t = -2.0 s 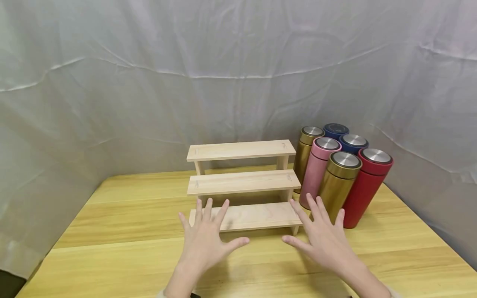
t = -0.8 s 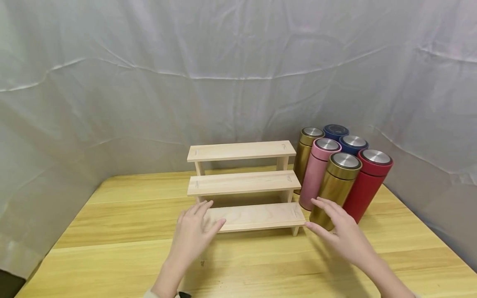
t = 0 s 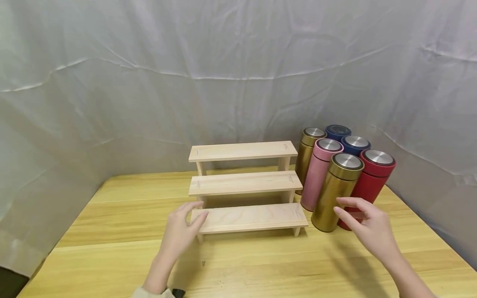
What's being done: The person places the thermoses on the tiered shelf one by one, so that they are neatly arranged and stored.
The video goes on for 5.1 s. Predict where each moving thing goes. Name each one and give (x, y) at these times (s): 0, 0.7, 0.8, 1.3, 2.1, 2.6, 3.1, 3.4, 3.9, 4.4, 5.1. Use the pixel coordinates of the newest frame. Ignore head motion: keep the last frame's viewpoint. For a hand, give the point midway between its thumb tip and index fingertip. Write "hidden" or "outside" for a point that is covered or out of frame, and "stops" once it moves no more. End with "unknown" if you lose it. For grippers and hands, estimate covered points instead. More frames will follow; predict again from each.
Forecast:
red thermos: (367, 189) (367, 189) (367, 189) (367, 189) (367, 189) (366, 190) (369, 194) (376, 194) (383, 190) (380, 187) (354, 176)
left hand: (207, 207) (198, 207) (197, 207) (194, 209) (201, 218) stops
right hand: (338, 205) (376, 194) (381, 193) (382, 189) (372, 190) (367, 189) (372, 191) (380, 190) (385, 186) (383, 182) (357, 170)

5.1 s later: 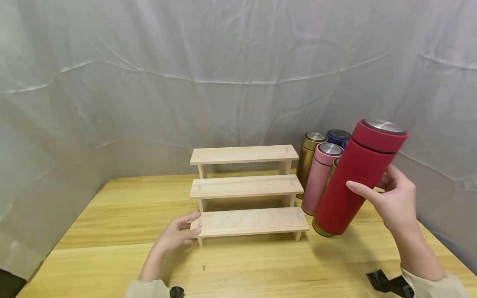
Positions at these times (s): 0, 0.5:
red thermos: (359, 177) (339, 172)
right hand: (358, 174) (338, 167)

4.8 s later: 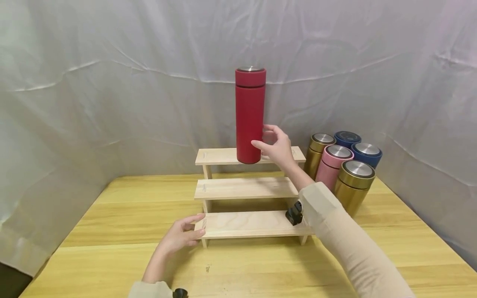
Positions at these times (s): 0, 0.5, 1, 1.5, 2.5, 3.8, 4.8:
red thermos: (250, 115) (244, 115) (227, 114) (223, 114) stops
right hand: (258, 133) (252, 135) (236, 138) (233, 141) (254, 144) (279, 168) (307, 194)

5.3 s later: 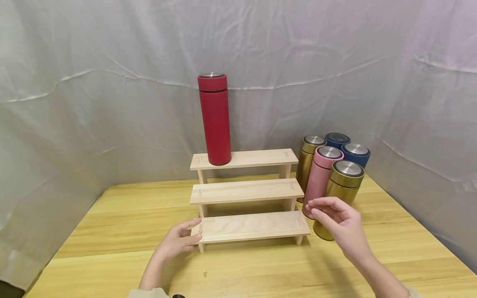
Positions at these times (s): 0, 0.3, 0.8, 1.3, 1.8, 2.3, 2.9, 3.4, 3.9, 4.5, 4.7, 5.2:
gold thermos: (339, 195) (339, 195) (339, 195) (339, 195) (339, 195) (339, 195) (337, 199) (338, 199) (340, 196) (340, 182) (338, 177) (332, 162)
right hand: (313, 208) (325, 215) (347, 219) (363, 210) (356, 203) (344, 201) (338, 204) (337, 204) (338, 202) (335, 190) (333, 185) (327, 170)

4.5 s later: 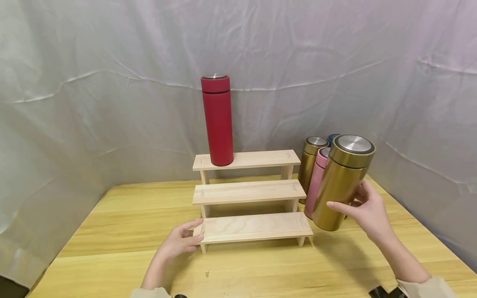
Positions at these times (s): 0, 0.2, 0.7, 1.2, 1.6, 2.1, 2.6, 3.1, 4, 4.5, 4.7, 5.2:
gold thermos: (342, 183) (340, 177) (334, 164) (327, 153) (320, 147) (306, 133) (294, 129) (278, 120) (269, 117) (265, 117) stops
right hand: (337, 191) (335, 186) (329, 171) (320, 160) (315, 155) (302, 141) (289, 135) (275, 127) (268, 122) stops

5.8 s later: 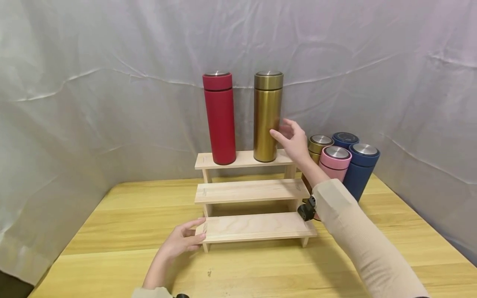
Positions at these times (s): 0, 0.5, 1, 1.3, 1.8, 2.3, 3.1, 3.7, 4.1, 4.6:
right hand: (279, 125) (285, 131) (288, 139) (289, 146) (295, 157) (304, 166) (328, 179) (346, 180) (356, 179) (364, 175)

